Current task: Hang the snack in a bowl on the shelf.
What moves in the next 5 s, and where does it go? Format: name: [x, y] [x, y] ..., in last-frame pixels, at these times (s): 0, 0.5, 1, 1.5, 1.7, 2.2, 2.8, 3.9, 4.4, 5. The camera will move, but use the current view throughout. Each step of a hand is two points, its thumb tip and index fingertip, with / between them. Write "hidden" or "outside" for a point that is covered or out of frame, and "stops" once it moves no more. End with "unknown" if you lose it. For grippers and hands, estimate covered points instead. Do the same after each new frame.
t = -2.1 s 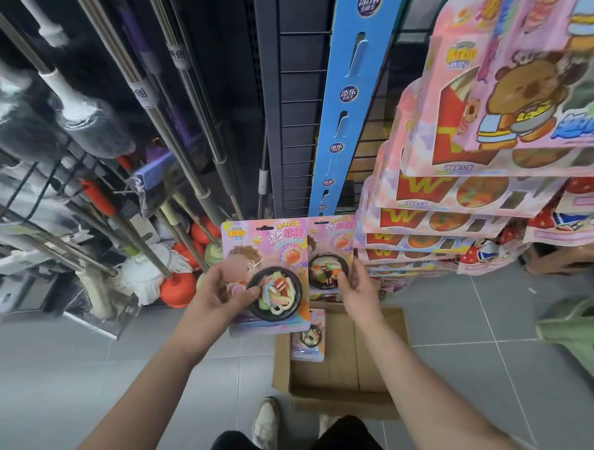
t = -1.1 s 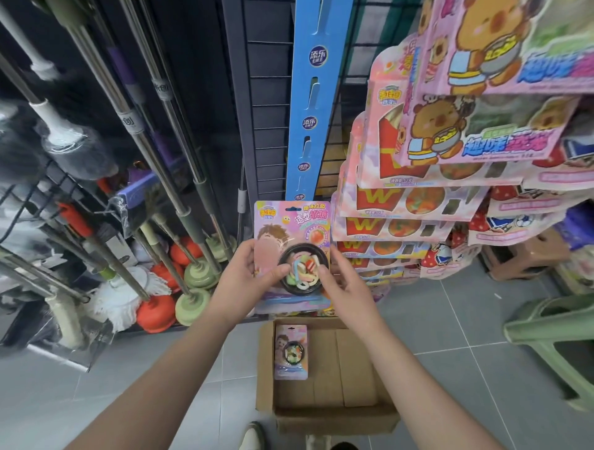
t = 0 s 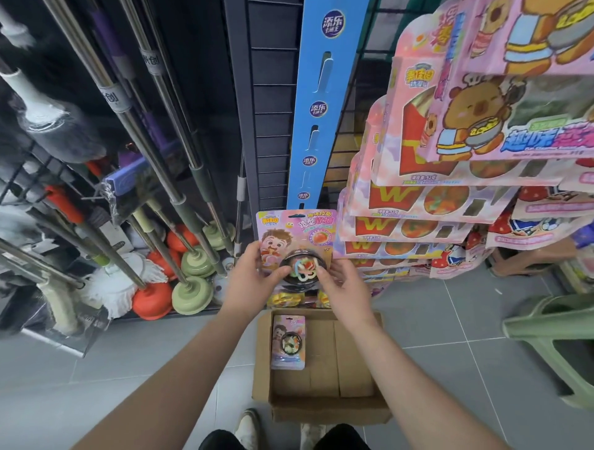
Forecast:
pink carded noodle-bowl candy pack: [295, 251] [308, 290] stops
pink carded noodle-bowl candy pack: [289, 342] [289, 342] [289, 342] [289, 342] [289, 342] [301, 347] [335, 356] [367, 351] [401, 365] [371, 327]
pink carded noodle-bowl candy pack: hidden hidden hidden hidden hidden [283, 340] [289, 343] [303, 340] [290, 341] [247, 298]
left hand: [289, 269]/[276, 249] [275, 308]/[255, 281] [275, 364]/[272, 338] [280, 360]/[275, 343] [282, 358]/[280, 339] [282, 363]/[283, 345] [294, 348]/[277, 338] [302, 347]/[288, 339] [281, 364]/[273, 347] [235, 330]/[220, 297]
right hand: [316, 270]/[326, 261] [322, 315]/[332, 291] [325, 365]/[329, 343] [307, 359]/[315, 348] [297, 352]/[307, 344] [302, 349]/[309, 348] [340, 365]/[347, 360] [373, 367]/[380, 357] [409, 391]/[422, 369] [388, 354]/[406, 318]

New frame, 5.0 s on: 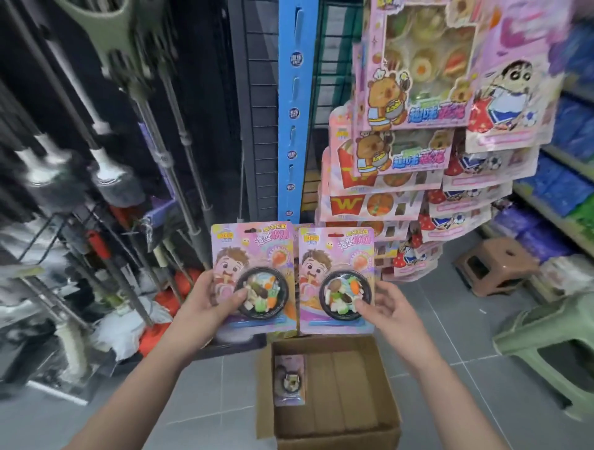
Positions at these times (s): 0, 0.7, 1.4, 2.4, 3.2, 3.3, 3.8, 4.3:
pink carded noodle-bowl candy pack: [336, 279] [287, 231] [292, 208] [299, 212] [292, 230] stops
pink carded noodle-bowl candy pack: [254, 277] [220, 241] [227, 242] [257, 242] [287, 182] [288, 183] [291, 201] [290, 200]
left hand: [249, 291]/[237, 277] [206, 252]/[201, 237] [217, 252]/[211, 237] [249, 249]/[239, 235] [285, 176]/[267, 163] [287, 174]/[268, 164] [291, 206]/[273, 193] [287, 209]/[264, 193]
right hand: [353, 305]/[364, 283] [304, 251]/[315, 230] [309, 225]/[315, 210] [313, 236]/[325, 220] [319, 185]/[326, 165] [319, 183]/[322, 167] [318, 206]/[326, 185] [314, 211]/[328, 202]

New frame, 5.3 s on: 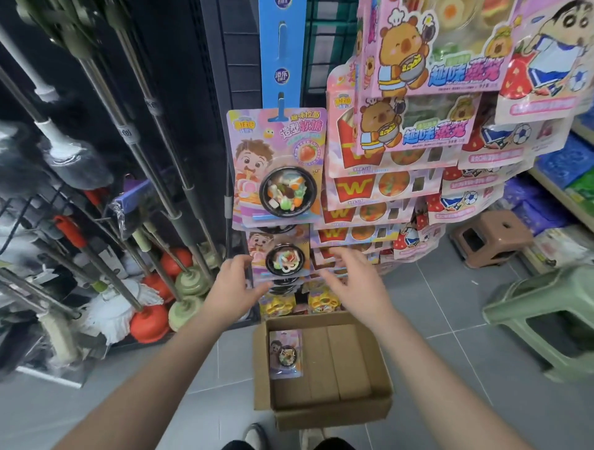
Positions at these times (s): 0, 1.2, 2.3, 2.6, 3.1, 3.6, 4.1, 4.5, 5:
pink carded noodle-bowl candy pack: [286, 354] [286, 354] [286, 354] [286, 354] [288, 351] [320, 357] [327, 359] [330, 359] [356, 365]
pink carded noodle-bowl candy pack: hidden hidden hidden hidden hidden [290, 350] [289, 353] [300, 346] [313, 332]
left hand: [271, 282]/[250, 258] [273, 353]/[270, 333] [282, 362]/[283, 357] [283, 358]/[285, 348] [279, 357]/[284, 344] [292, 356]/[283, 346] [294, 356]/[287, 356] [304, 353]/[297, 341] [313, 344]/[313, 329]
right hand: [321, 267]/[330, 246] [309, 359]/[320, 348] [295, 370]/[305, 365] [289, 359]/[302, 355] [288, 365]/[300, 360] [315, 371]/[325, 371] [321, 373]/[332, 375] [324, 377]/[335, 378] [346, 388]/[361, 387]

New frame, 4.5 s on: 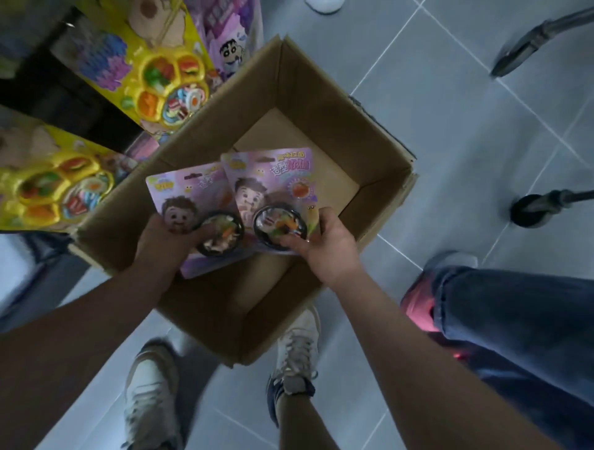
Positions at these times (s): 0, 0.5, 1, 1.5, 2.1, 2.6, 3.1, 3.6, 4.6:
pink carded noodle-bowl candy pack: [272, 199] [475, 183] hidden hidden hidden hidden hidden hidden hidden
pink carded noodle-bowl candy pack: [201, 220] [85, 202] hidden hidden hidden hidden hidden hidden hidden
left hand: [215, 227]/[191, 214] [3, 332]/[49, 181] unknown
right hand: [284, 238]/[305, 222] [475, 361]/[520, 267] unknown

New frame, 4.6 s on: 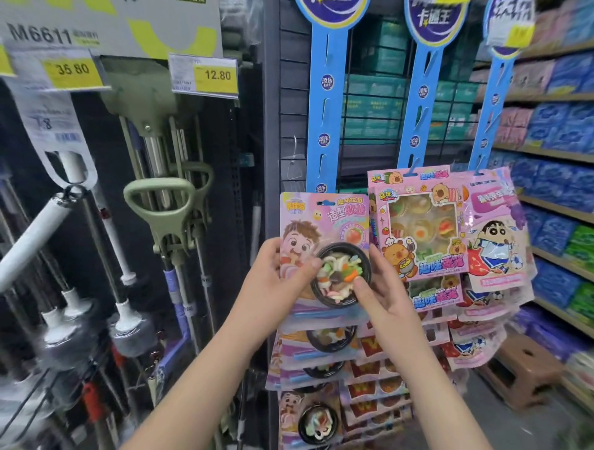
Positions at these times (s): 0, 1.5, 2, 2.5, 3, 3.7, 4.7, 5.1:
pink carded noodle-bowl candy pack: [325, 260] [313, 264] stops
left hand: [320, 262]/[303, 244] [301, 334]/[281, 303] [293, 348]/[281, 324] [288, 357]/[297, 345] [292, 374]/[297, 360] [291, 443]/[274, 415] outside/[287, 443] outside/[321, 438]
right hand: [357, 281]/[370, 244] [357, 335]/[359, 317] [352, 361]/[349, 346] [343, 375]/[340, 360] [339, 392]/[338, 374] [341, 440]/[341, 412] outside/[338, 440] outside/[402, 417]

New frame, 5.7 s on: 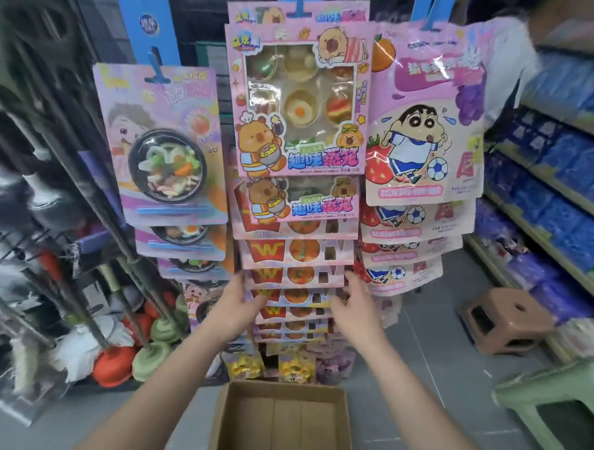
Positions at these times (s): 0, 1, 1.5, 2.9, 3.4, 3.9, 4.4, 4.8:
left hand: [267, 294]/[257, 268] [271, 260]/[245, 227] [278, 235]/[246, 196] [406, 218]/[392, 183] [406, 254]/[384, 215] [400, 278]/[394, 253] [399, 293]/[394, 264] [381, 310]/[367, 288]
right hand: [333, 294]/[334, 271] [337, 267]/[352, 228] [340, 247]/[348, 208] [490, 190]/[499, 173] [480, 217]/[458, 212] [462, 235]/[445, 230] [425, 270]/[426, 258] [415, 275]/[420, 262]

